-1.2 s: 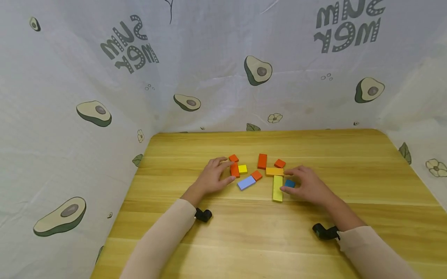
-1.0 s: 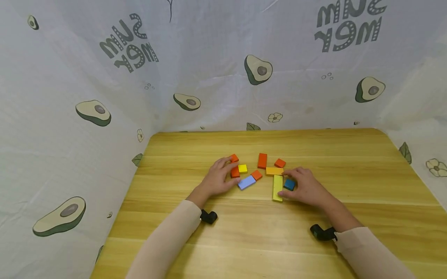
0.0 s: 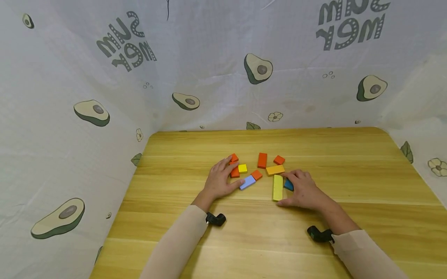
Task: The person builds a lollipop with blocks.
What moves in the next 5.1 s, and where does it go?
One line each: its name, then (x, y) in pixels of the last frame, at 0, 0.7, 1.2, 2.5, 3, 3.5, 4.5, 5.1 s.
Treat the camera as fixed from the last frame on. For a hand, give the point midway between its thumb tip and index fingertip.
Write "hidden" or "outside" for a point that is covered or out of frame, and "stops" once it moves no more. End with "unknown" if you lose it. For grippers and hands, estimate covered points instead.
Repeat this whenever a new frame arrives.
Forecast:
long pale yellow block: (278, 188) (260, 196) (256, 204) stops
small yellow square block: (242, 168) (242, 168) (242, 168) (243, 169) (245, 168) (251, 182) (254, 185) (257, 187)
left hand: (249, 172) (249, 172) (249, 172) (252, 170) (253, 169) (260, 184) (263, 186) (265, 192)
right hand: (288, 189) (270, 199) (264, 206) (265, 208) stops

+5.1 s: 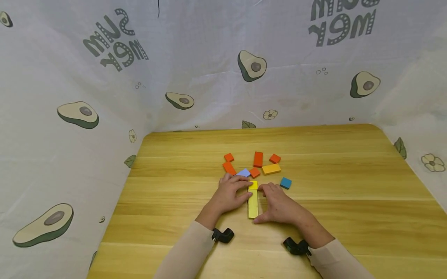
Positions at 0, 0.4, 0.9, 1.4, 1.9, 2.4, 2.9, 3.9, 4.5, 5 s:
lavender rectangular block: (242, 174) (242, 174) (242, 174) (242, 174) (242, 174) (241, 175) (242, 177) (250, 179) stops
right hand: (264, 207) (264, 207) (263, 211) (263, 211) (266, 190) (253, 174) (255, 178) (264, 183) stops

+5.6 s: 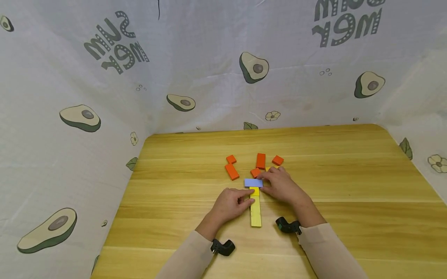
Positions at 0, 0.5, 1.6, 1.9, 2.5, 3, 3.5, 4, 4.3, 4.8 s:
small red square block: (256, 173) (256, 173) (253, 170) (253, 170) (248, 174) stops
right hand: (268, 186) (268, 186) (266, 174) (265, 173) (258, 173) (257, 173) (257, 173) (278, 160) (288, 158) (285, 160)

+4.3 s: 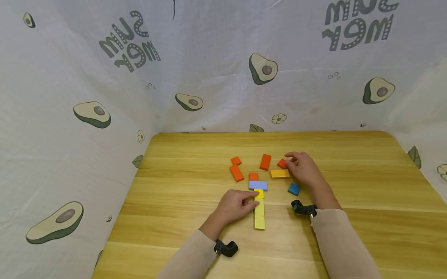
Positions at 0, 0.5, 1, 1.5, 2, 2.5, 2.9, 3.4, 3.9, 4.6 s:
small red square block: (283, 164) (282, 164) (284, 163) (285, 161) (280, 164) (269, 170) (264, 173) (263, 176) stops
right hand: (294, 160) (291, 161) (295, 161) (296, 163) (291, 165) (280, 171) (275, 175) stops

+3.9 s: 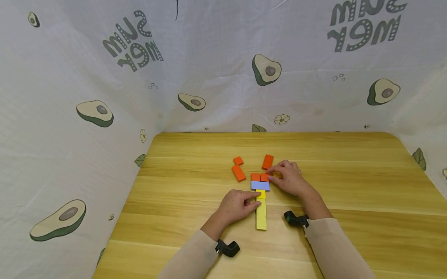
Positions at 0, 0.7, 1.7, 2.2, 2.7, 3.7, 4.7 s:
right hand: (277, 177) (276, 176) (290, 173) (305, 183) (306, 188) (299, 174) (287, 176)

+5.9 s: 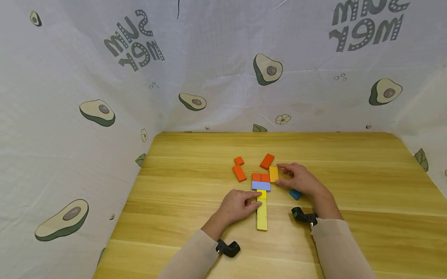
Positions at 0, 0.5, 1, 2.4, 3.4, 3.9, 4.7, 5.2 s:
red rectangular block: (240, 173) (240, 173) (240, 173) (242, 172) (248, 173) stops
left hand: (271, 201) (270, 200) (254, 180) (250, 171) (256, 170) stops
right hand: (284, 174) (285, 174) (286, 174) (286, 174) (286, 174) (291, 172) (308, 196) (307, 195)

